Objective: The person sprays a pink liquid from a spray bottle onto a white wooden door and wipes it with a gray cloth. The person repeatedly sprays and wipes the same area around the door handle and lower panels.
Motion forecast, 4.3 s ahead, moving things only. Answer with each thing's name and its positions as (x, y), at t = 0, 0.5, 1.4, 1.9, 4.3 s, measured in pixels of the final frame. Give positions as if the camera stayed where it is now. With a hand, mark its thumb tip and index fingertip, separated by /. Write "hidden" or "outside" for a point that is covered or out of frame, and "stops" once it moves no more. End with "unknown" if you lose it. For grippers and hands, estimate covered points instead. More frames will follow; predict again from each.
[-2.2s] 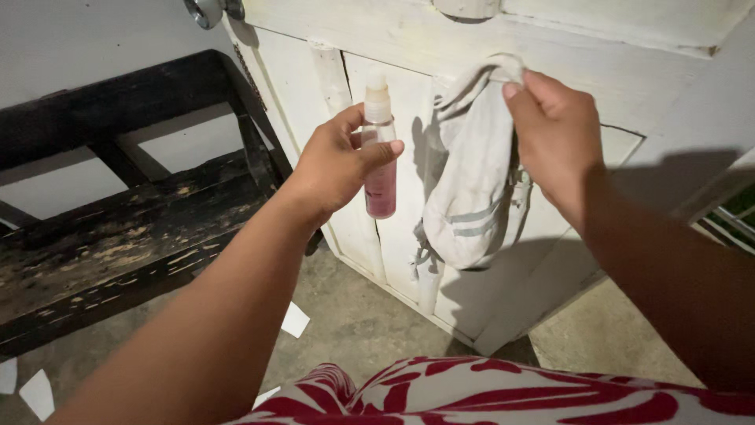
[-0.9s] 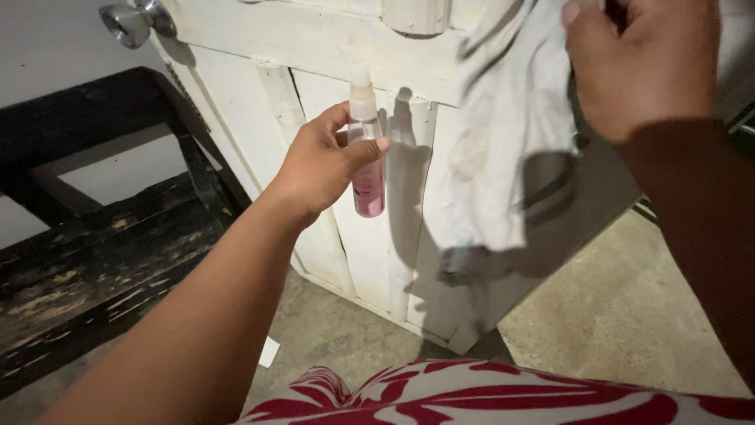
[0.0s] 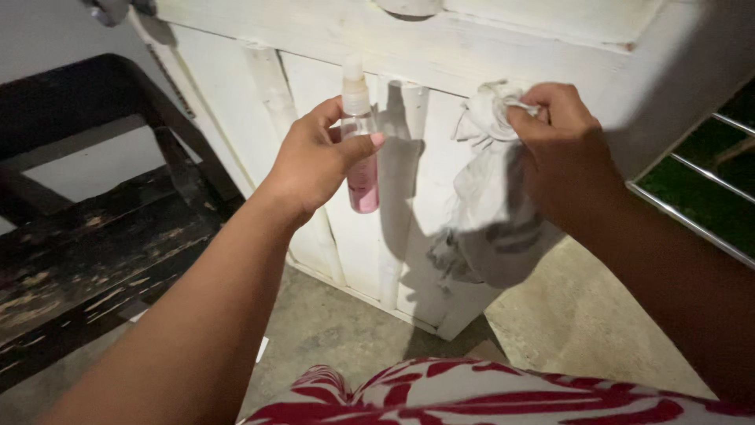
pink spray bottle: (360, 144) (342, 153) (327, 147) (343, 121) (545, 136)
light gray striped cloth: (493, 189) (444, 172) (413, 178) (347, 215) hidden
left hand: (379, 139)/(370, 107) (360, 146)/(349, 118) (350, 141)/(336, 107) (358, 101)/(350, 84) unknown
right hand: (528, 134)/(509, 112) (467, 106)/(444, 90) (416, 109)/(401, 85) (356, 98)/(354, 72) (517, 66)/(533, 6)

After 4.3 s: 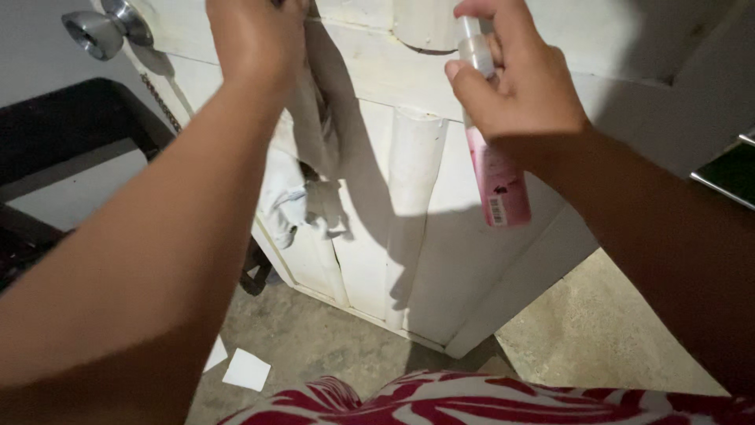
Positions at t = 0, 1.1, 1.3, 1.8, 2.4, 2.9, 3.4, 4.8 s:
light gray striped cloth: hidden (307, 147) (331, 150) (372, 159) (322, 155) (386, 167) (330, 147) (368, 158)
right hand: (457, 71)/(465, 18) (452, 67)/(456, 11) (450, 74)/(454, 18) stops

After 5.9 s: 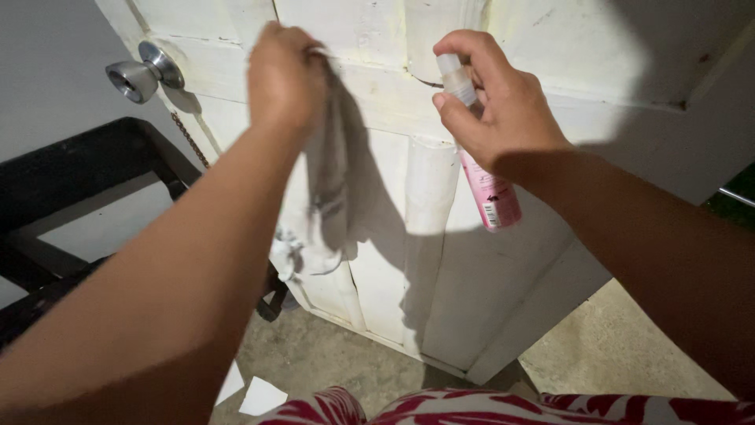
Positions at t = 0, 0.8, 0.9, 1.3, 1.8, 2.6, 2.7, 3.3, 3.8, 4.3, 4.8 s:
pink spray bottle: (480, 150) (480, 152) (481, 153) (480, 162) (480, 165) (480, 160) (481, 159) (493, 167) (494, 176) (503, 177) (512, 183)
light gray striped cloth: (319, 175) (356, 178) (349, 178) (385, 185) (404, 218) (372, 178) (372, 176) (311, 178) (393, 186) (338, 174) (364, 179)
left hand: (312, 59)/(319, 59) (329, 60)/(333, 54) (320, 58)/(323, 56) (380, 61)/(381, 58) (399, 116)/(399, 100) (371, 72)/(374, 49) (364, 66)/(370, 48) (280, 64)/(281, 49) (383, 72)/(391, 54) (298, 59)/(304, 44) (345, 61)/(348, 43)
right hand: (443, 104)/(443, 53) (443, 105)/(443, 56) (441, 105)/(441, 56) (439, 116)/(438, 71) (439, 117)/(437, 72) (440, 113)/(437, 66) (440, 112)/(438, 64) (454, 122)/(452, 72) (455, 132)/(451, 82) (468, 134)/(467, 81) (473, 139)/(469, 89)

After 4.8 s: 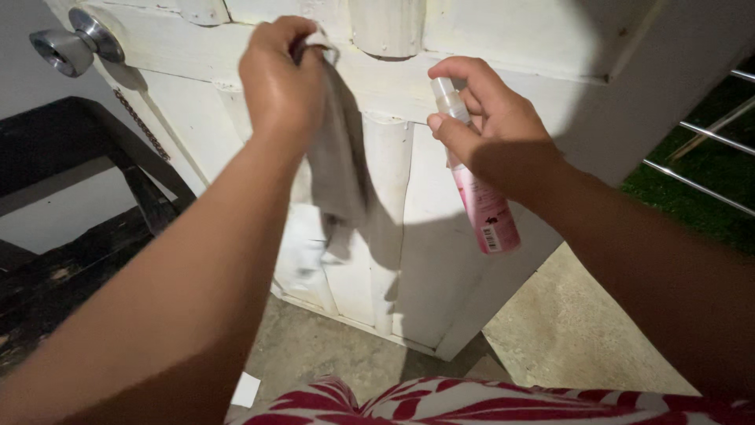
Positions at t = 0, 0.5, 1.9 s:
light gray striped cloth: (330, 171) (356, 211) (328, 206)
left hand: (304, 49)/(307, 29) (332, 115)/(332, 100) (282, 112)/(271, 108)

